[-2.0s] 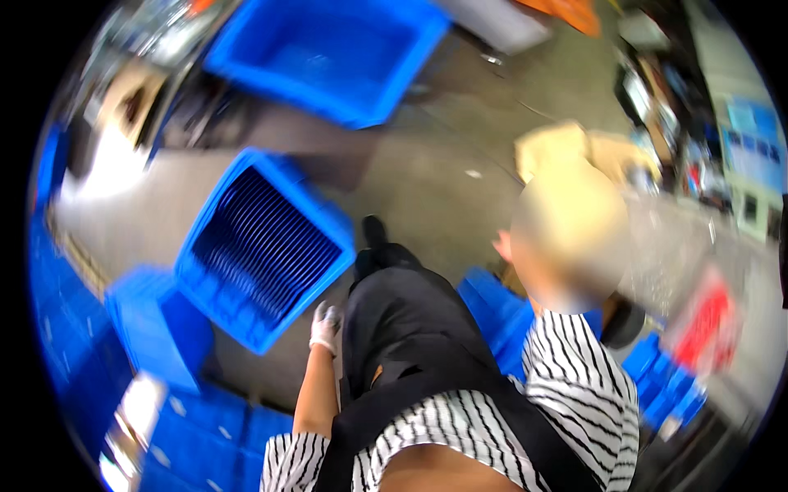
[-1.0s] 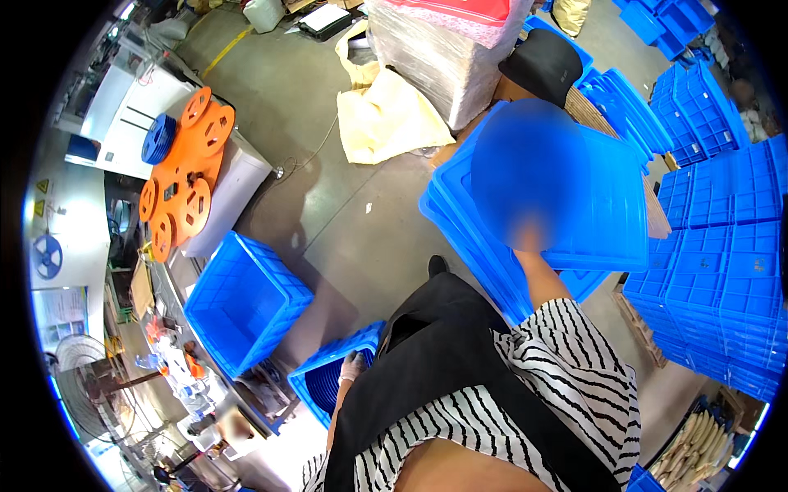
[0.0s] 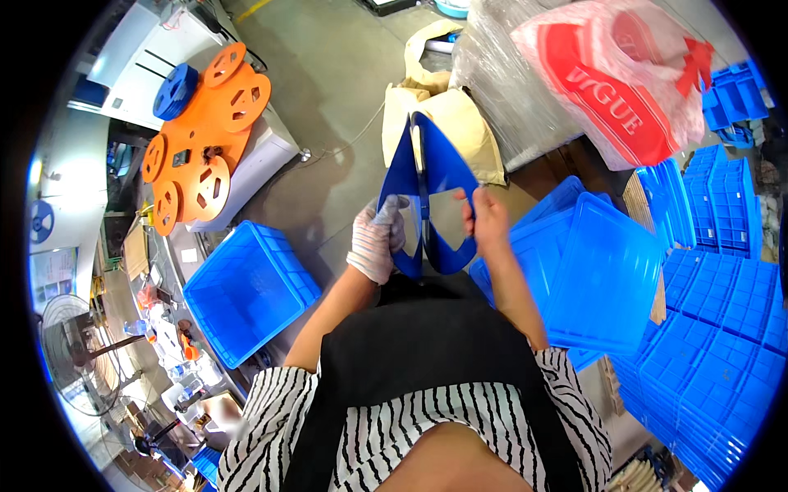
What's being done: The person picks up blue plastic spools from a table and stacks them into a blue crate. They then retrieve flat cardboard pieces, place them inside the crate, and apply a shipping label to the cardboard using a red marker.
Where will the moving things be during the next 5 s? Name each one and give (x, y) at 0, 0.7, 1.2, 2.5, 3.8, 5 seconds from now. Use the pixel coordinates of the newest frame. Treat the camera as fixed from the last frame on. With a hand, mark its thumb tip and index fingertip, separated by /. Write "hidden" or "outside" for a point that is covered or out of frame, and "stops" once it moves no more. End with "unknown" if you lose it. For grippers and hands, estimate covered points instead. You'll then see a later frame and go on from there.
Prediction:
blue plastic spool: (425, 197) (370, 99) (330, 159) (323, 160) hidden hidden
yellow woven sack: (456, 133) (456, 133) (433, 134) (368, 123) (347, 120) (344, 135)
left hand: (393, 198)/(402, 206) (364, 119)/(366, 121) (318, 178)/(321, 180) (294, 197)/(295, 193) (373, 156)/(369, 166) (376, 111)/(376, 111)
right hand: (472, 189)/(456, 198) (409, 117)/(399, 121) (485, 158)/(494, 154) (339, 111)/(333, 121) (376, 85)/(370, 89) (400, 183)/(405, 178)

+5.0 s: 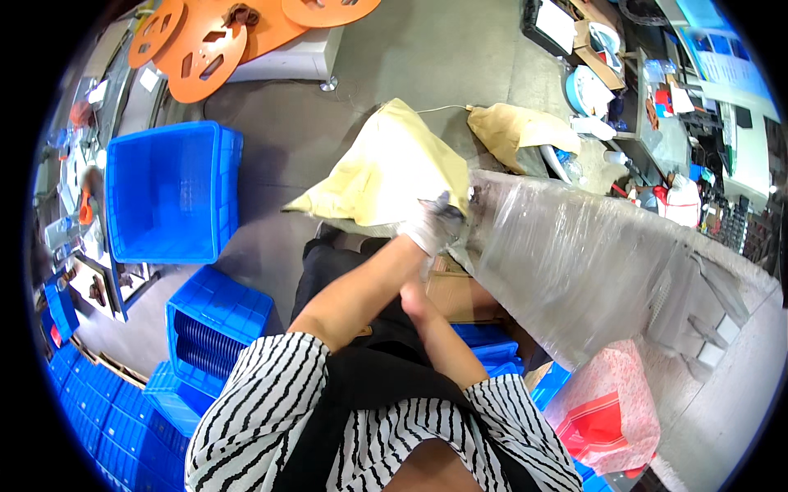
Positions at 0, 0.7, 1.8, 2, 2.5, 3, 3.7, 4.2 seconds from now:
yellow woven sack: (388, 172) (462, 212) (435, 299) stops
left hand: (443, 189)/(441, 183) (427, 152)/(436, 151) (275, 273)/(273, 259) (260, 366)/(262, 363) (327, 369)/(331, 364) (265, 395)/(266, 390) (272, 398)/(270, 395) (273, 397)/(272, 392)
right hand: (395, 261)/(400, 249) (387, 265)/(388, 266) (396, 223)/(396, 204) (356, 201)/(357, 190) (207, 249)/(207, 240) (180, 306)/(179, 295) (207, 423)/(206, 419) (210, 422)/(207, 420)

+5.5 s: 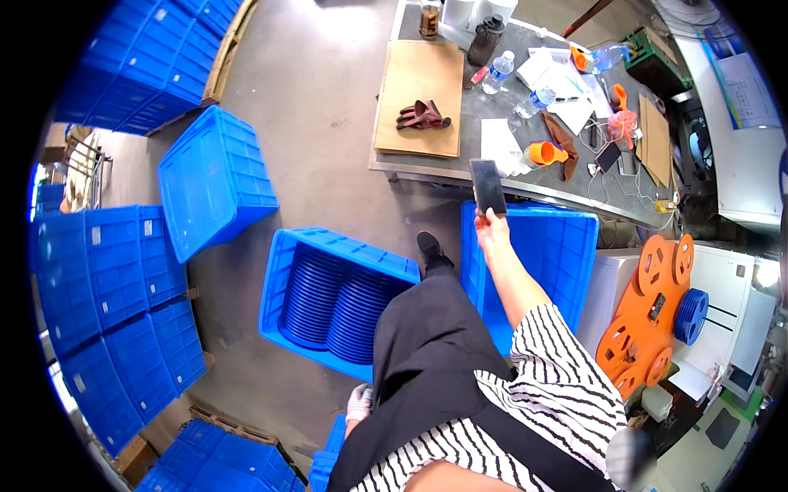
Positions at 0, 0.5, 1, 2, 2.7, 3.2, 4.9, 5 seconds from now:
black smartphone: (488, 187) (504, 139) stops
left hand: (368, 390)/(363, 384) (393, 370)/(390, 364) (415, 412)/(410, 407) (484, 420)/(484, 415) (476, 427)/(479, 422) (460, 425)/(467, 424) stops
right hand: (488, 208)/(489, 203) (483, 185)/(482, 189) (436, 268)/(439, 269) (414, 464)/(410, 464) (406, 456)/(408, 458) (431, 445)/(423, 431) (420, 472)/(421, 465) (421, 471)/(421, 464)

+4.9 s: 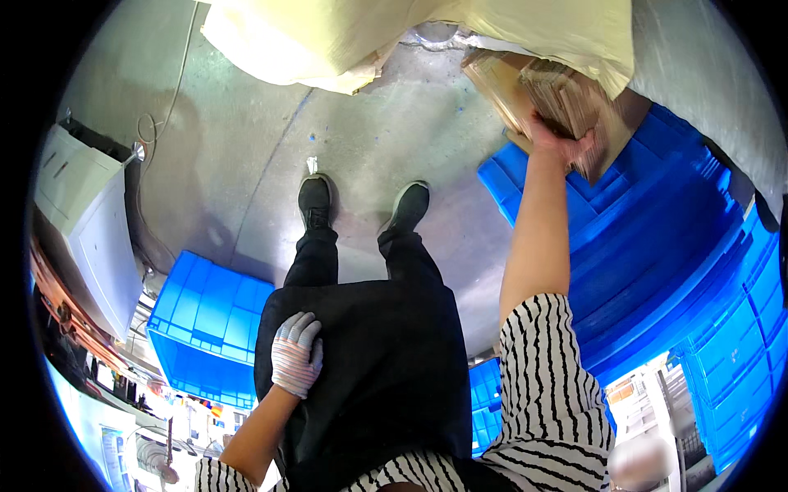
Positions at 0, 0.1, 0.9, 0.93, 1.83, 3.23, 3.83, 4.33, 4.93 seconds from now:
stack of cardboard sheets: (573, 111) (576, 114) (517, 214) (519, 216) (401, 478) outside (300, 479) (297, 458) (294, 464)
left hand: (317, 342)/(318, 325) (317, 343)/(317, 326) (477, 179)/(443, 130) (490, 179)/(455, 131) (381, 430)/(367, 397) (351, 481)/(357, 468) (310, 458)/(320, 446) (314, 446)/(320, 432) (309, 446)/(319, 434)
right hand: (598, 130)/(579, 106) (596, 133)/(576, 110) (481, 277)/(465, 249) (480, 279)/(466, 252) (363, 467)/(336, 442) (316, 487)/(304, 467) (283, 450)/(279, 435) (269, 420)/(264, 419) (271, 418)/(272, 412)

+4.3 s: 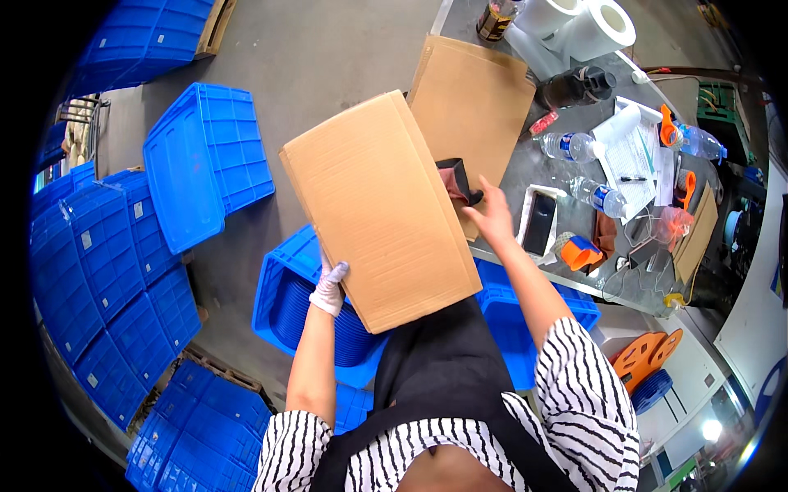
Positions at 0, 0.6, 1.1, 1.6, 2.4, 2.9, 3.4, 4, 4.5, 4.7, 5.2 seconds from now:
red and black work gloves: (456, 182) (474, 199) (529, 199) (642, 192) (596, 113) stops
stack of cardboard sheets: (379, 209) (395, 213) (457, 165) (452, 154) (463, 152) (431, 105) stops
creased cardboard sheet: hidden hidden hidden hidden hidden (431, 98) (400, 148) (325, 218) (320, 198) (318, 176) (342, 151)
ribbed cardboard sheet: hidden hidden hidden hidden hidden (483, 174) (508, 213) (524, 307) (469, 258) (459, 202) (462, 176)
left hand: (346, 265)/(335, 234) (359, 263)/(335, 234) (389, 189)/(374, 155) (387, 207)/(359, 180) (402, 229)/(374, 211) (383, 250)/(385, 239) (337, 326)/(339, 309) (304, 406)/(303, 395) (306, 326)/(303, 317) (311, 275)/(302, 265) (385, 239)/(368, 219)
right hand: (469, 207)/(482, 181) (462, 212)/(456, 203) (523, 201)/(519, 191) (657, 211)/(654, 189) (493, 221)/(500, 206) (525, 238)/(521, 228) (545, 279)/(545, 269) (538, 349)/(539, 341) (517, 299)/(517, 292) (506, 246)/(503, 238) (506, 225)/(507, 218)

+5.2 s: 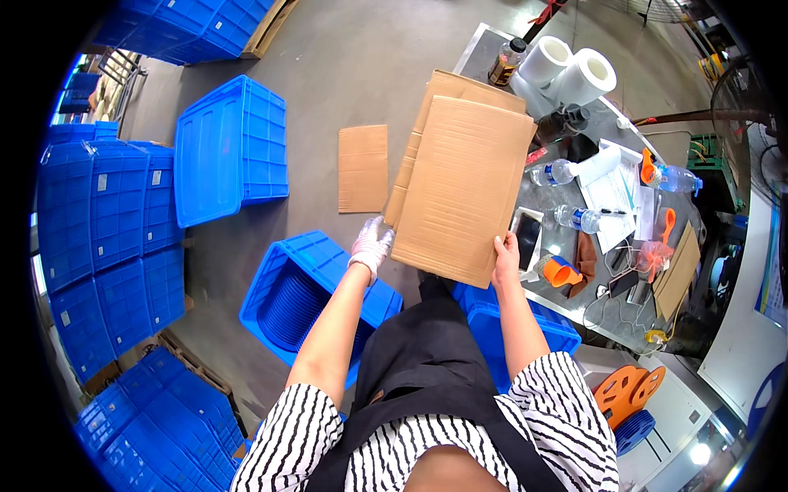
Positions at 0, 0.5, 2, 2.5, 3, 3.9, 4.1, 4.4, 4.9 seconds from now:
ribbed cardboard sheet: (463, 191) (456, 176) (479, 187) (452, 173) (318, 210) (388, 390) (359, 402) (358, 398) (350, 370)
creased cardboard sheet: hidden hidden (434, 134) (338, 145) (311, 205) (336, 383) (299, 374) (249, 338) (248, 300)
left hand: (390, 234)/(378, 216) (404, 210)/(388, 195) (412, 200)/(397, 189) (302, 214)/(296, 207) (338, 289)/(335, 266) (304, 409)/(303, 403) (278, 408)/(273, 399) (241, 376)/(236, 367) (235, 325)/(234, 315)
right hand: (496, 236)/(497, 231) (485, 220)/(487, 214) (496, 241)/(498, 231) (485, 229)/(487, 219) (364, 280)/(354, 251) (407, 413)/(413, 401) (383, 421)/(386, 409) (366, 415)/(374, 407) (339, 386)/(351, 383)

